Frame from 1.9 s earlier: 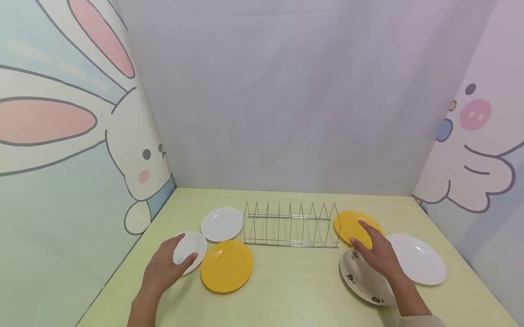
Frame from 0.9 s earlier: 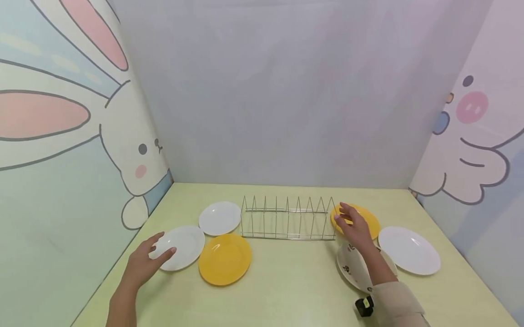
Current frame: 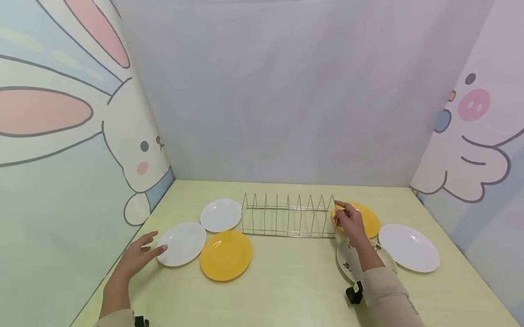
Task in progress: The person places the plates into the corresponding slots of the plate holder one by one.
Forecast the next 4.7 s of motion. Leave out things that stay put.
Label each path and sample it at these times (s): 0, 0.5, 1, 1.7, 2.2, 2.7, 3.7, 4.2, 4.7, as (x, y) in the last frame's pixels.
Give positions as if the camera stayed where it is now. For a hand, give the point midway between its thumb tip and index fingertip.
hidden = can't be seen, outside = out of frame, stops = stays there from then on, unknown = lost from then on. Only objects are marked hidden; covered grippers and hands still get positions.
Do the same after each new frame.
small white plate: (182, 244) (182, 244) (181, 244) (178, 245) (173, 234) (172, 235) (182, 226) (192, 222) (197, 215)
left hand: (156, 243) (153, 248) (155, 249) (154, 244) (147, 235) (146, 238) (153, 235) (166, 231) (173, 226)

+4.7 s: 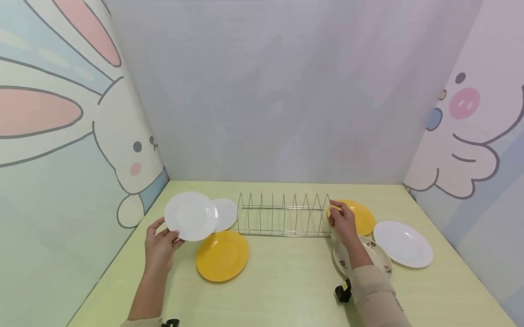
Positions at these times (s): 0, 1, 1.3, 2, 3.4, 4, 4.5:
small white plate: (191, 216) (207, 203) (214, 199) (232, 192) (245, 206) stops
left hand: (167, 227) (186, 214) (194, 210) (214, 203) (241, 212) (235, 218) (218, 229)

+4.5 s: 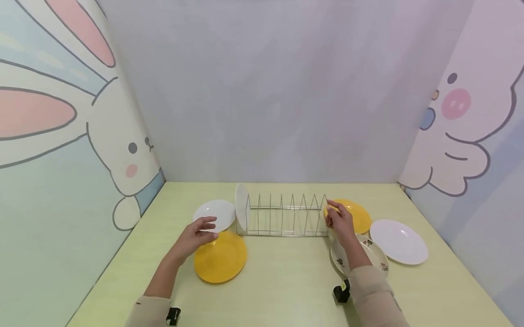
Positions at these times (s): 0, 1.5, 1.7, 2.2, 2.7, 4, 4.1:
yellow plate: (220, 257) (220, 256) (220, 256) (216, 251) (214, 244) (217, 215) (218, 210)
left hand: (215, 230) (199, 252) (199, 251) (194, 245) (191, 240) (191, 220) (193, 218)

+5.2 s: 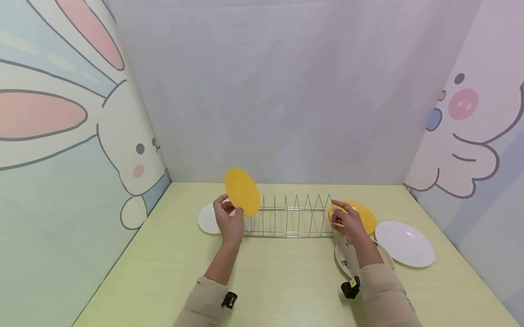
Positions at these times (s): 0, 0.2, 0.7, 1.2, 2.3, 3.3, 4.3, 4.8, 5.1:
yellow plate: (242, 192) (250, 194) (253, 202) (257, 209) stops
left hand: (233, 205) (240, 206) (247, 211) (249, 215) (240, 221) (203, 219) (198, 227) stops

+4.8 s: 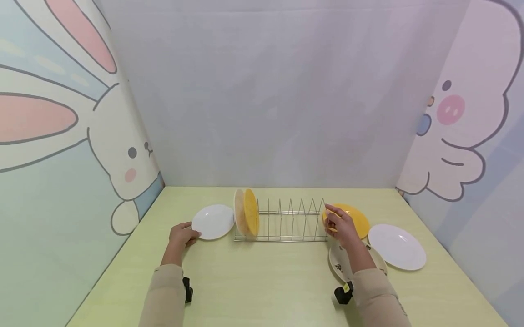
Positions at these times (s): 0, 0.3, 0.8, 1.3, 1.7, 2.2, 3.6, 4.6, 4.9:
small white plate: (213, 223) (212, 222) (208, 214) (208, 216) (206, 213) (202, 208) (217, 192) (239, 196) (242, 198)
left hand: (192, 232) (192, 229) (186, 221) (186, 223) (184, 222) (182, 219) (204, 207) (228, 209) (232, 212)

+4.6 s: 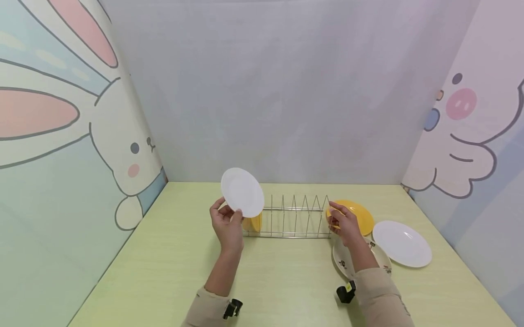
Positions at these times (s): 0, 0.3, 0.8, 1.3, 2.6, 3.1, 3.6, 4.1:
small white plate: (242, 193) (245, 195) (254, 200) (261, 204) (265, 209) stops
left hand: (232, 206) (236, 209) (245, 212) (253, 214) (261, 217) (261, 218) (261, 218) (255, 219)

